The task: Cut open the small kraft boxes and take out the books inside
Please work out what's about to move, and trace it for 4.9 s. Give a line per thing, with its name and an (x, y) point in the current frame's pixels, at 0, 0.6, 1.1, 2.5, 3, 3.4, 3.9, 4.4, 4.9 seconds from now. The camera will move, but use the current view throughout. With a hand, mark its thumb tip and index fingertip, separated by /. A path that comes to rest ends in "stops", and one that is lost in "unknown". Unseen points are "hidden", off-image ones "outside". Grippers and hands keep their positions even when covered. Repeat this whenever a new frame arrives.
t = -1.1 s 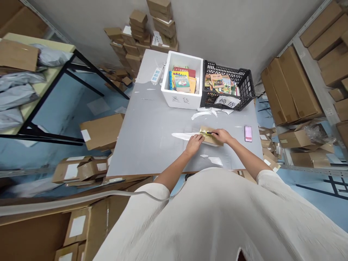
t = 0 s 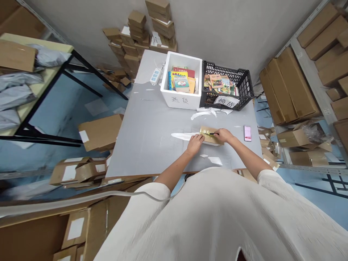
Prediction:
black and yellow utility knife: (213, 134) (222, 136) (235, 139) (227, 140) (229, 142) (229, 141) (228, 141) (232, 141) (228, 142)
left hand: (200, 142)/(205, 139) (204, 141)/(206, 136) (203, 141)/(205, 137) (209, 145)/(212, 139) (213, 146)/(214, 138) (218, 145)/(220, 140) (216, 145)/(219, 140) (214, 139)/(218, 132) (214, 137)/(217, 132)
right hand: (214, 134)/(214, 137) (221, 136)/(222, 139) (236, 139)/(235, 142) (230, 142)/(228, 144) (231, 143)/(229, 146) (232, 143)/(230, 144) (231, 143)/(228, 141) (234, 143)/(232, 142) (230, 145)/(227, 140)

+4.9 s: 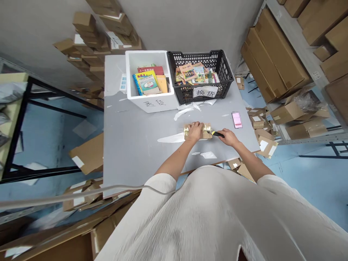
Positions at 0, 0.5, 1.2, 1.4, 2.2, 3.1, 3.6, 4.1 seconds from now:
small kraft box: (198, 131) (198, 132) (198, 132) (198, 133) (199, 132) (197, 134) (195, 132) (191, 134)
black and yellow utility knife: (217, 133) (216, 133) (218, 133) (218, 132) (214, 124) (206, 132) (209, 126) (209, 132)
left hand: (201, 132)/(204, 126) (202, 130)/(204, 123) (202, 130)/(203, 124) (202, 131)/(203, 124) (201, 136)/(200, 127) (195, 135)/(194, 130) (199, 143)/(205, 131) (198, 140)/(202, 133)
right hand: (219, 137)/(216, 132) (218, 136)/(216, 131) (219, 135)/(217, 131) (219, 135)/(217, 131) (213, 127)/(212, 124) (205, 135)/(206, 133) (208, 128)/(208, 127) (207, 133)/(209, 133)

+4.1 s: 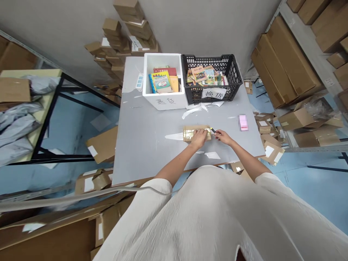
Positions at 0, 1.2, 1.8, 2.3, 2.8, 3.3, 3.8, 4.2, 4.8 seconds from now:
black and yellow utility knife: (215, 132) (218, 134) (216, 136) (221, 132) (218, 136) (217, 135) (228, 129) stops
left hand: (204, 140)/(208, 133) (204, 140)/(208, 134) (204, 139)/(208, 133) (201, 132)/(204, 123) (203, 134)/(208, 125) (204, 133)/(207, 124) (204, 134)/(206, 125) (195, 139)/(194, 130) (191, 141)/(189, 136)
right hand: (213, 133)/(214, 134) (222, 134)/(219, 136) (220, 136)/(217, 137) (222, 132)/(221, 133) (220, 139)/(217, 134) (218, 138)/(216, 133) (229, 132)/(229, 128) (227, 135)/(228, 131) (226, 134)/(227, 132)

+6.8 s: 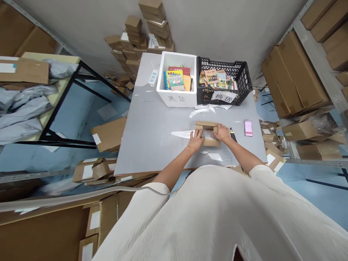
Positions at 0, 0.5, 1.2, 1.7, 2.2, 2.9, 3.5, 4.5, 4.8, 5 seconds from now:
white foam wrapping sheet: (208, 134) (208, 134) (208, 134) (208, 134) (202, 136) (202, 136) (208, 134) (223, 134) (228, 134) (229, 132)
left hand: (200, 144)/(205, 139) (197, 141)/(196, 131) (199, 142)/(200, 125) stops
right hand: (213, 132)/(216, 126) (213, 132)/(216, 126) (226, 131)/(227, 123) (215, 130)/(210, 126) (205, 136)/(201, 136) (204, 137)/(202, 139) (210, 132)/(209, 133) unknown

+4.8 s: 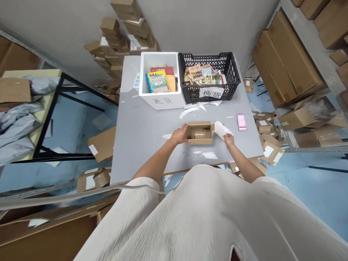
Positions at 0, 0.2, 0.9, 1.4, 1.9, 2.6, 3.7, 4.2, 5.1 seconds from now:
small kraft box: (199, 133) (200, 133) (196, 128) (179, 123) (165, 120) (162, 120) stops
white foam wrapping sheet: (222, 130) (222, 129) (224, 131) (224, 131) (224, 131) (224, 131) (220, 130) (218, 133) (212, 135)
left hand: (190, 142)/(189, 124) (191, 141)/(190, 124) (186, 139)/(190, 139) (169, 134)/(173, 134) (155, 131)/(159, 129) (172, 130)/(175, 126) (211, 143)/(214, 137) (208, 146)/(210, 141) (204, 152)/(209, 145)
right hand: (224, 134)/(223, 131) (217, 132)/(215, 126) (211, 137)/(210, 137) (195, 131)/(194, 130) (180, 126)/(180, 125) (194, 128)/(191, 124) (226, 132)/(227, 127) (220, 136)/(219, 134) (210, 141)/(211, 137)

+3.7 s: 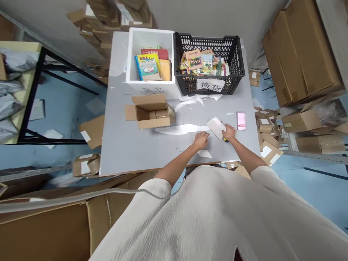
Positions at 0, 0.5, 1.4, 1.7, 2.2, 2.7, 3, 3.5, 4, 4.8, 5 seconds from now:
white foam wrapping sheet: (217, 128) (214, 130) (208, 132) (210, 131) (191, 135) (190, 138) (191, 138) (195, 135) stops
small peach-covered book: hidden hidden hidden hidden (199, 129) (201, 128) (202, 129) (209, 127) (210, 127) (208, 129) (207, 129)
left hand: (206, 141)/(210, 135) (203, 144)/(206, 138) (198, 150)/(204, 143) (197, 150)/(202, 144) (191, 143)/(192, 138) (191, 147)/(193, 141) (191, 149)/(193, 142) (191, 149)/(193, 142) (191, 149)/(193, 142) (200, 141)/(198, 131) (201, 142)/(198, 131)
right hand: (223, 130)/(225, 125) (216, 134)/(216, 132) (205, 139)/(207, 134) (210, 135)/(210, 134) (206, 133)/(202, 133) (199, 137)/(201, 134) (198, 138)/(200, 133) (216, 132)/(214, 131) (209, 136)/(206, 133) (209, 133)/(213, 131) (207, 132)/(211, 131)

